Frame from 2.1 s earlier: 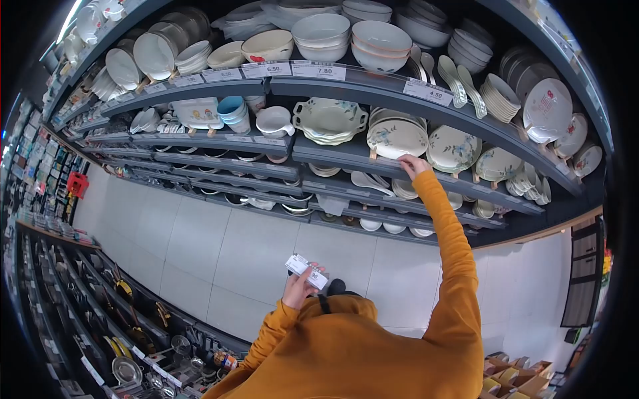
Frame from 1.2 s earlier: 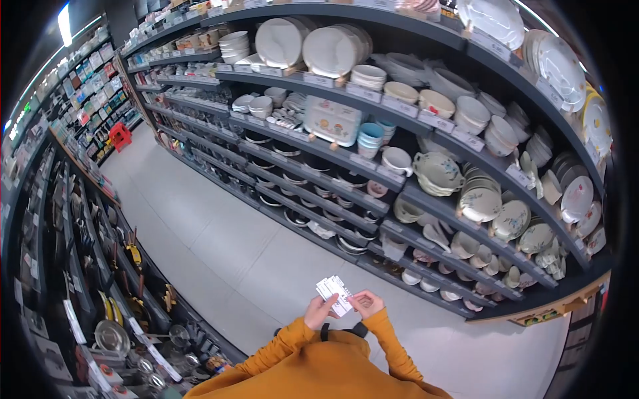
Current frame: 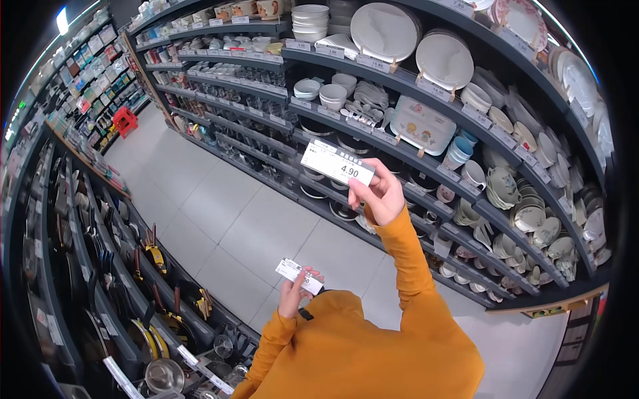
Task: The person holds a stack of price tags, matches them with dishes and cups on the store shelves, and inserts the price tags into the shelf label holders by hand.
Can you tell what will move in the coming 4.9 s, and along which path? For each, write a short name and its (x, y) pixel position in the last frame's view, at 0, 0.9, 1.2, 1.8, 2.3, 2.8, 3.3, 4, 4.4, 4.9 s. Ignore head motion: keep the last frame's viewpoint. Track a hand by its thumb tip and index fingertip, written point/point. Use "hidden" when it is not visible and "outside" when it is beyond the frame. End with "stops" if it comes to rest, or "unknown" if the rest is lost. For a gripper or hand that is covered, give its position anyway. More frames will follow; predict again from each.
stack of price tags: (300, 276) (264, 212) (221, 198) (215, 191) (260, 221) (337, 262) (392, 252) (495, 238) (551, 239) (575, 235)
4.90 price tag: (337, 164) (302, 113) (247, 110) (245, 116) (324, 153) (449, 226) (474, 250) (539, 252) (561, 253) (581, 242)
left hand: (302, 272)/(310, 269) (266, 207)/(275, 209) (225, 194)/(234, 197) (217, 188)/(227, 193) (263, 219)/(275, 222) (344, 261)/(352, 269) (401, 246)/(408, 254) (502, 238)/(504, 232) (556, 246)/(553, 247) (579, 238)/(576, 237)
right hand: (353, 184)/(353, 168) (309, 121)/(309, 108) (250, 117)/(255, 100) (242, 124)/(256, 109) (334, 163)/(340, 145) (465, 246)/(462, 219) (477, 261)/(482, 244) (539, 260)/(541, 250) (563, 260)/(564, 250) (581, 208)/(586, 203)

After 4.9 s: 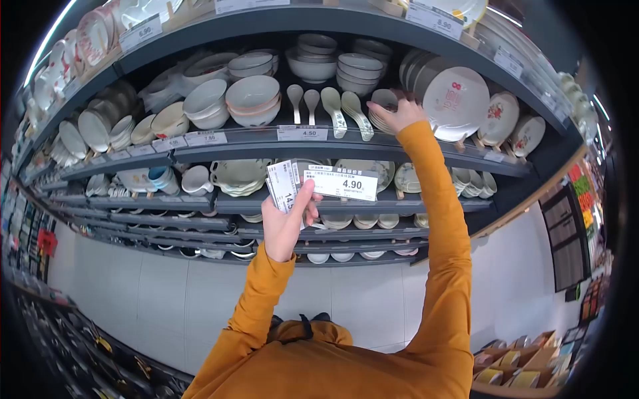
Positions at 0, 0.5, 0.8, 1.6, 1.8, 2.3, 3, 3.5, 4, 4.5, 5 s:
stack of price tags: (285, 190) (310, 192) (322, 205) (356, 230) (373, 242) (367, 245) (362, 245) (336, 246) (334, 215) (346, 227) (359, 227)
4.90 price tag: (340, 183) (363, 181) (376, 196) (407, 225) (417, 228) (411, 226) (409, 223) (386, 227) (379, 195) (420, 127) (411, 126)
small white floral dish: (386, 101) (392, 91) (410, 176) (436, 207) (442, 230) (444, 231) (454, 205) (388, 94) (396, 103) stops
14.50 price tag: hidden hidden hidden hidden hidden hidden hidden hidden hidden (345, 226) (364, 223)
left hand: (309, 184)/(313, 184) (334, 186)/(337, 185) (347, 201)/(350, 202) (380, 234)/(381, 234) (395, 245)/(397, 244) (389, 246)/(392, 241) (386, 246)/(388, 238) (360, 243)/(357, 230) (355, 212)/(353, 203) (333, 210)/(361, 214) (352, 215)/(361, 201)
right hand: (370, 106)/(395, 89) (380, 99)/(396, 78) (443, 170)/(406, 145) (471, 218)/(458, 178) (471, 257)/(476, 217) (473, 266)/(479, 223) (472, 228)/(484, 188) (377, 102)/(390, 87) (396, 132)/(386, 118) (428, 129)/(426, 123) (422, 125)/(417, 119)

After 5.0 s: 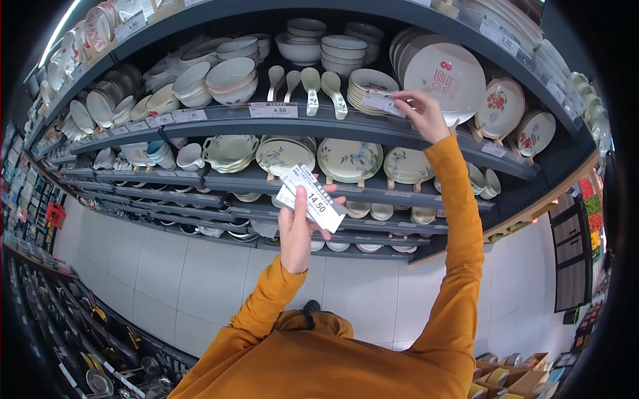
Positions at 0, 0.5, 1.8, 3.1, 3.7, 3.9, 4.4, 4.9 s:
stack of price tags: (308, 201) (312, 197) (341, 224) (340, 260) (334, 269) (320, 267) (280, 268) (181, 285)
4.90 price tag: (385, 104) (383, 120) stops
14.50 price tag: (313, 199) (318, 192) (348, 204) (346, 246) (342, 256) (327, 254) (282, 256) (178, 274)
left hand: (296, 188)/(315, 176) (306, 191)/(324, 176) (344, 210)/(353, 206) (339, 253)/(351, 250) (335, 265)/(348, 259) (319, 262)/(327, 247) (274, 262)/(286, 249) (177, 277)/(191, 277)
right hand: (399, 103)/(395, 97) (397, 117)/(393, 112) (375, 203)/(376, 199) (380, 258)/(377, 232) (369, 278)/(365, 248) (354, 275)/(349, 246) (309, 275)/(301, 248) (186, 298)/(184, 268)

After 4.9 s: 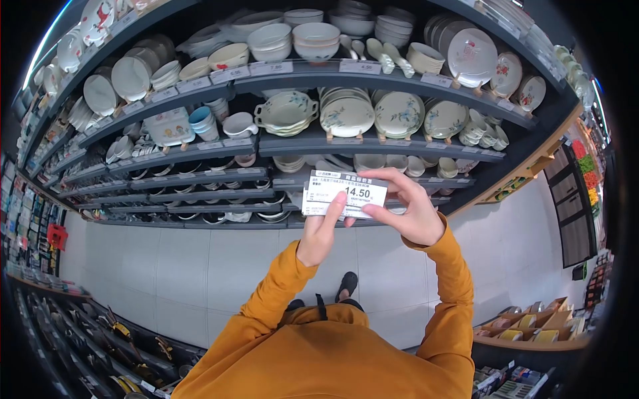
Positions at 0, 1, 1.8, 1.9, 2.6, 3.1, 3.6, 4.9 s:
stack of price tags: (341, 206) (307, 230) (459, 199) (465, 199) (448, 172) (422, 161) (456, 174) (544, 188)
14.50 price tag: (346, 190) (314, 211) (459, 183) (466, 184) (447, 161) (422, 153) (454, 166) (541, 180)
left hand: (341, 196)/(354, 194) (309, 223)/(323, 223) (465, 196)/(468, 193) (471, 196)/(474, 193) (447, 160)/(455, 167) (405, 139)/(428, 150) (453, 163)/(461, 169) (546, 186)/(545, 186)
right hand: (370, 208)/(363, 175) (334, 230)/(326, 197) (484, 195)/(477, 171) (490, 196)/(483, 172) (471, 169)/(462, 148) (445, 160)/(438, 140) (476, 173)/(469, 155) (552, 183)/(548, 171)

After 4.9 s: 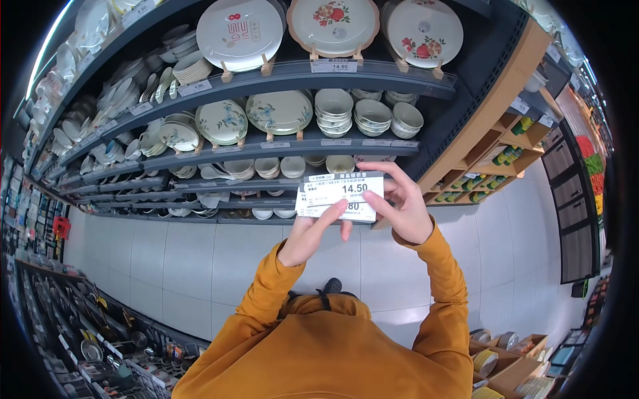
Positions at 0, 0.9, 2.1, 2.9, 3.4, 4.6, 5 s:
stack of price tags: (336, 207) (354, 185) (360, 175) (336, 178) (292, 172) (231, 178) (229, 188)
14.50 price tag: (343, 189) (425, 63) (426, 75) stops
11.80 price tag: hidden (352, 185) (357, 171) (340, 159) (301, 150) (249, 62) (248, 74)
left hand: (342, 203)/(353, 201) (355, 182)/(367, 174) (370, 173)/(374, 174) (341, 177)/(349, 172) (294, 170)/(305, 164) (232, 177)/(239, 161) (230, 186)/(236, 168)
right hand: (367, 197)/(362, 167) (441, 68)/(441, 61) (402, 130)/(395, 129) (358, 148)/(361, 149) (311, 137)/(316, 138) (255, 56)/(254, 52) (252, 65)/(251, 61)

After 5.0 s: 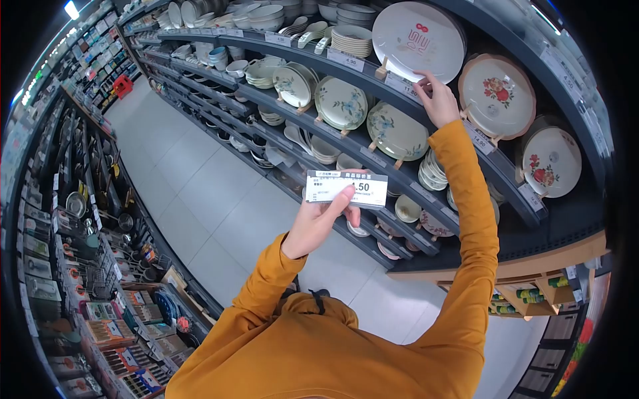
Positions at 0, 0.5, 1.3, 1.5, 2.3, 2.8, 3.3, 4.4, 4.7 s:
stack of price tags: (346, 189) (280, 177) (121, 167) (121, 156) (119, 118) (102, 121) (94, 123) (97, 133) (97, 133)
4.50 price tag: (346, 188) (280, 175) (124, 161) (125, 151) (123, 114) (104, 118) (101, 111) (93, 103) (92, 101)
left hand: (352, 190)/(363, 175) (284, 178)/(298, 168) (121, 164)/(127, 164) (121, 154)/(126, 153) (118, 116)/(122, 115) (100, 122)/(103, 121) (93, 122)/(95, 125) (95, 132)/(100, 132) (96, 132)/(100, 132)
right hand: (417, 85)/(417, 80) (311, 163)/(311, 162) (130, 157)/(133, 159) (130, 150)/(134, 151) (125, 116)/(127, 115) (104, 122)/(106, 120) (98, 115)/(99, 118) unknown

